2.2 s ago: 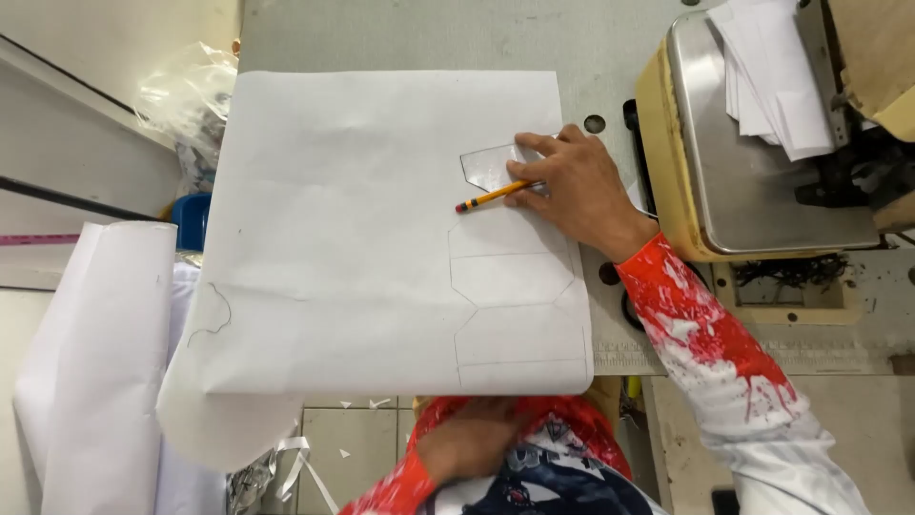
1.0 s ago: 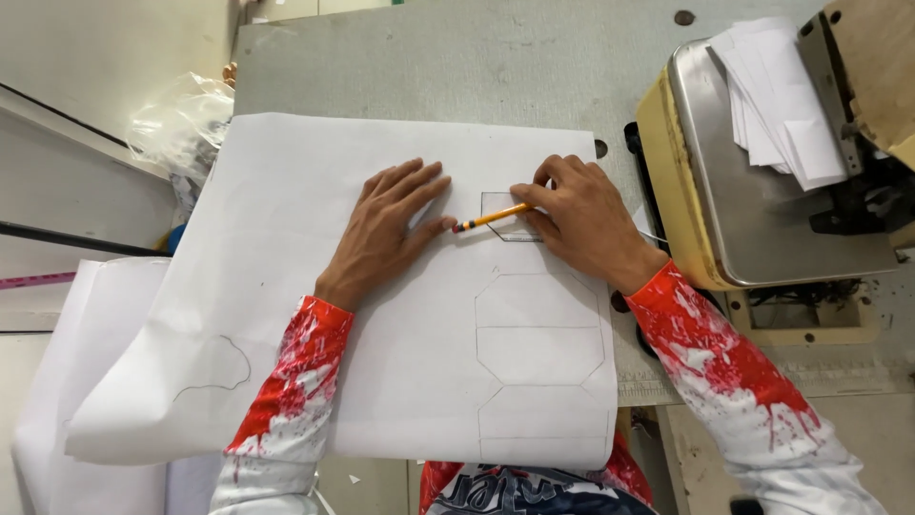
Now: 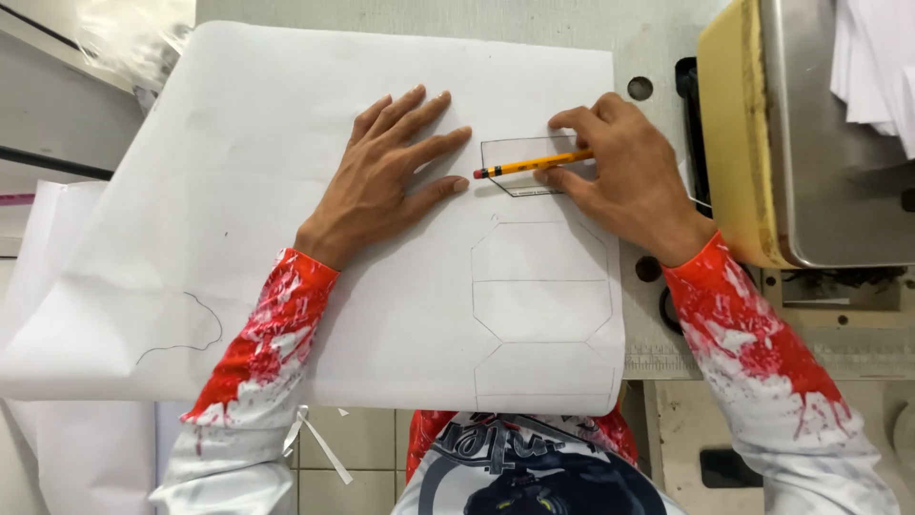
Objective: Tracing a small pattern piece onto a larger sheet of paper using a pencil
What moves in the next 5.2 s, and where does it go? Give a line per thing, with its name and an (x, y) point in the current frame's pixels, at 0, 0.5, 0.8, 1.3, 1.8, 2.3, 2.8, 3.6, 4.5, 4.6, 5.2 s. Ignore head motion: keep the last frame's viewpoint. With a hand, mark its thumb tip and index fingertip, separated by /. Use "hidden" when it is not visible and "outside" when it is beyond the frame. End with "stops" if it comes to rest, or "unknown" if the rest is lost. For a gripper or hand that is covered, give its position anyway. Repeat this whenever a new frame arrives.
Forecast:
yellow pencil with red eraser: (546, 162) (548, 158) (542, 164) (550, 143) (567, 180) (563, 181) (560, 189) stops
small clear pattern piece with dark edges: (540, 166) (540, 162) (535, 164) (510, 154) (502, 156) (498, 173) stops
left hand: (465, 183)/(470, 132) (482, 156)/(467, 115) (486, 169)/(489, 116) (449, 171)/(459, 140) (459, 165)/(460, 139) (463, 174)/(459, 150) (464, 182)/(459, 155) stops
right hand: (541, 174)/(554, 126) (543, 168)/(566, 134) (541, 173)/(561, 138) (558, 145)/(564, 116) (555, 151)/(552, 109) (545, 173)/(548, 137) (562, 173)/(553, 148) stops

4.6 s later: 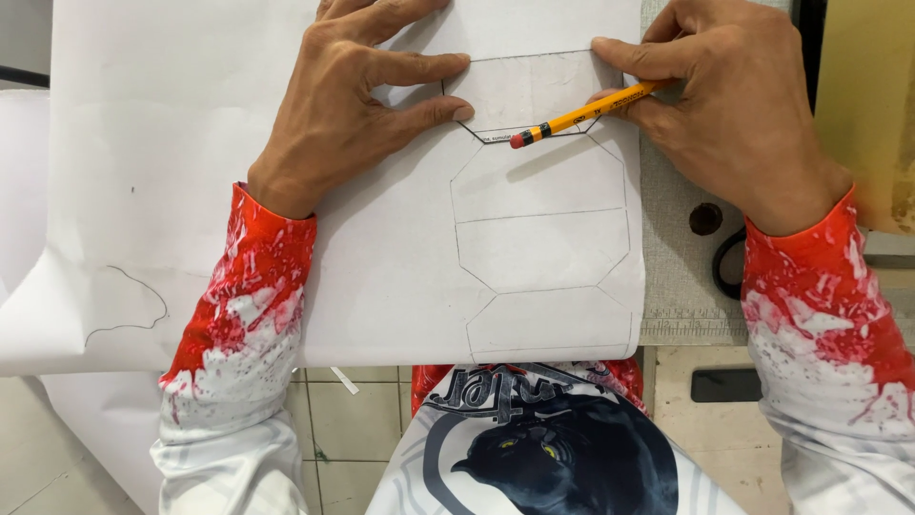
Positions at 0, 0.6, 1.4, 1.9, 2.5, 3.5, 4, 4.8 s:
yellow pencil with red eraser: (598, 109) (595, 105) (593, 104) (594, 104) (592, 104) (593, 103) (597, 101) (611, 84)
small clear pattern piece with dark edges: (525, 96) (524, 94) (524, 93) (525, 93) (523, 93) (524, 95) (533, 95) (548, 99)
left hand: (473, 109)/(465, 60) (475, 107)/(466, 57) (476, 106)/(464, 53) (472, 106)/(464, 55) (471, 106)/(463, 56) (477, 97)/(496, 73) (495, 124)/(517, 136) (532, 110)/(541, 97)
right hand: (601, 91)/(600, 43) (603, 90)/(602, 42) (600, 86)/(601, 41) (608, 86)/(601, 41) (608, 83)/(598, 38) (616, 78)/(597, 41) (608, 85)/(597, 44) (586, 99)/(600, 48)

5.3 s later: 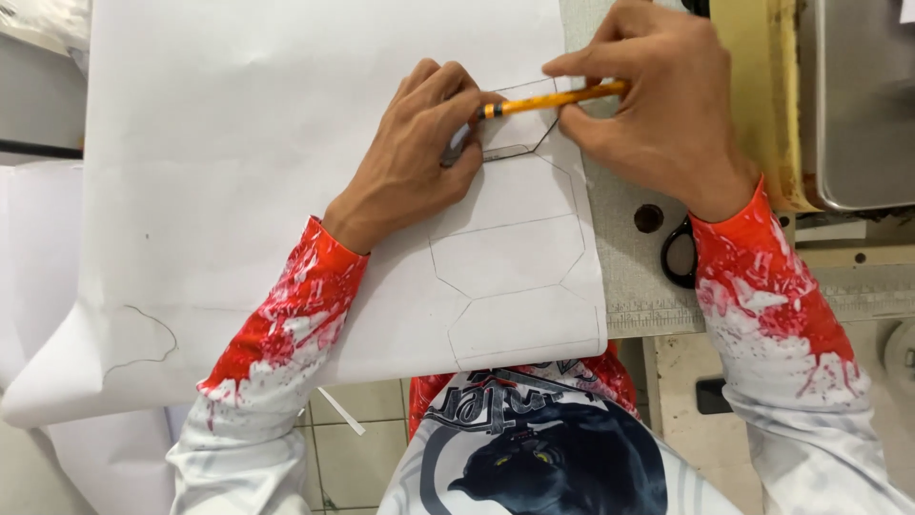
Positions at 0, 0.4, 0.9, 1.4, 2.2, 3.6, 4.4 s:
yellow pencil with red eraser: (565, 97) (570, 82) (556, 97) (555, 96) (561, 98) (614, 108) (583, 94)
left hand: (468, 134)/(495, 114) (474, 129)/(504, 112) (480, 124)/(497, 114) (470, 126)/(493, 111) (472, 127)/(497, 113) (509, 142)/(525, 133) (511, 138)/(526, 131)
right hand: (560, 88)/(545, 61) (547, 98)/(556, 70) (531, 115)/(544, 72) (532, 110)/(544, 74) (539, 111)/(548, 75) (595, 15)/(593, 50) (576, 38)/(590, 66)

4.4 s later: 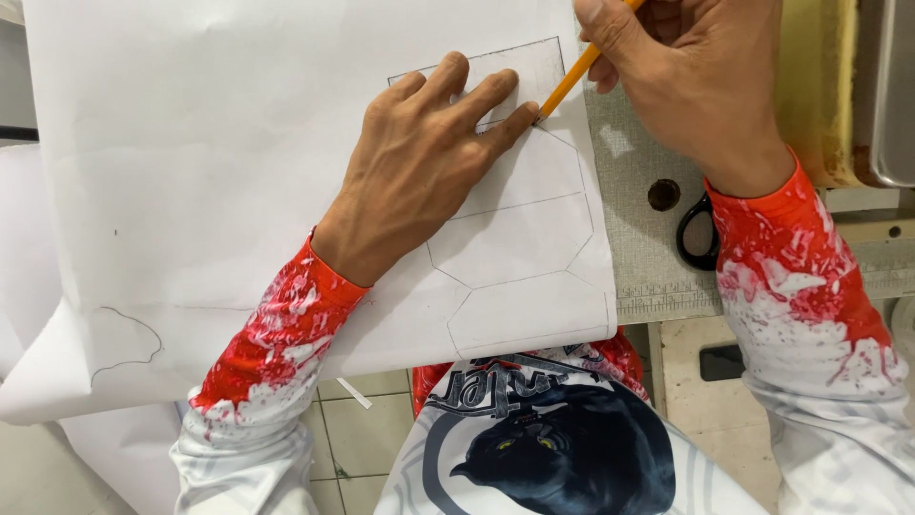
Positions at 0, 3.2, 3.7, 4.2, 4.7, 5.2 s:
yellow pencil with red eraser: (589, 57) hidden hidden outside outside outside
left hand: (506, 112)/(524, 103) (494, 112)/(530, 102) (494, 109)/(529, 103) (503, 160)/(521, 101) (503, 184)/(508, 101) (504, 178)/(506, 101)

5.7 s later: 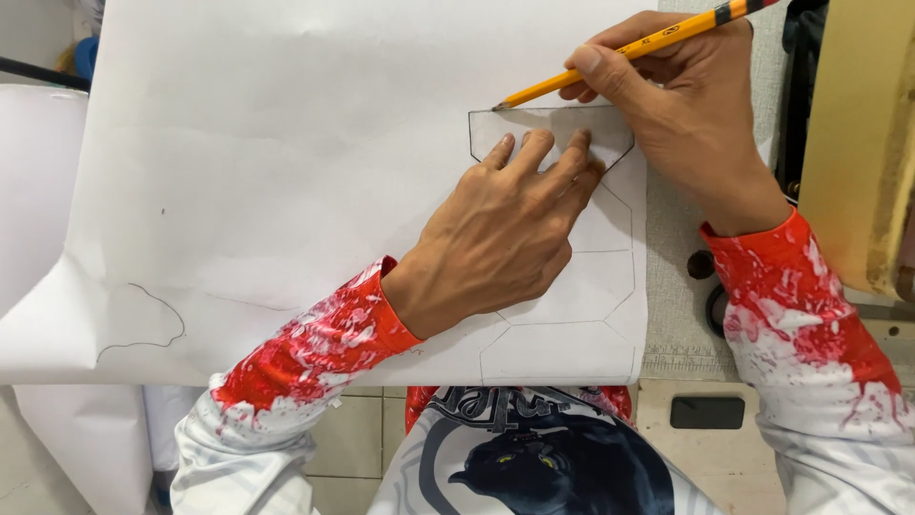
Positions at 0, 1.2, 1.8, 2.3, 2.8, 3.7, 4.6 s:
yellow pencil with red eraser: (636, 50) (730, 58) (743, 56) (749, 54) (699, 94) (579, 154) (463, 114)
left hand: (565, 228)/(594, 161) (573, 226)/(608, 163) (576, 223)/(609, 163) (576, 221)/(610, 163) (555, 193)/(607, 163) (538, 154)/(574, 120) (532, 116)/(509, 111)
right hand: (574, 48)/(574, 61) (712, 23)/(718, 60) (719, 19)/(729, 66) (728, 21)/(736, 63) (647, 84)/(648, 77) (586, 171)/(559, 181) (571, 161)/(505, 178)

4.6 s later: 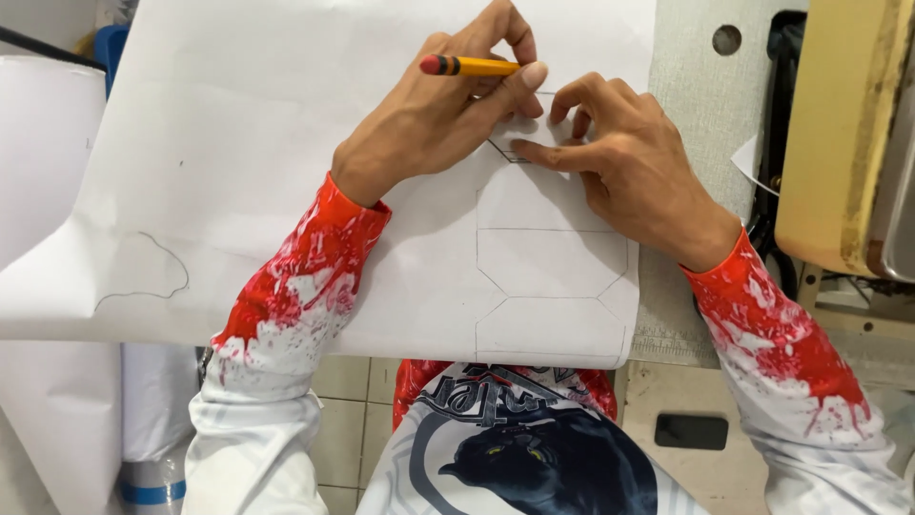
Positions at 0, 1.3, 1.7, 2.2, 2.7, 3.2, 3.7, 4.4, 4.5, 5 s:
yellow pencil with red eraser: (483, 67) (441, 190) (457, 188) (461, 189) (457, 195) (457, 197) (459, 209) (517, 250) (519, 252) (492, 236)
left hand: (546, 70)/(524, 69) (468, 157)/(467, 133) (481, 160)/(481, 138) (476, 162)/(479, 144) (478, 171)/(481, 152) (478, 171)/(483, 149) (471, 189)/(472, 179) (525, 214)/(504, 223) (528, 218)/(507, 229) (498, 210)/(489, 222)

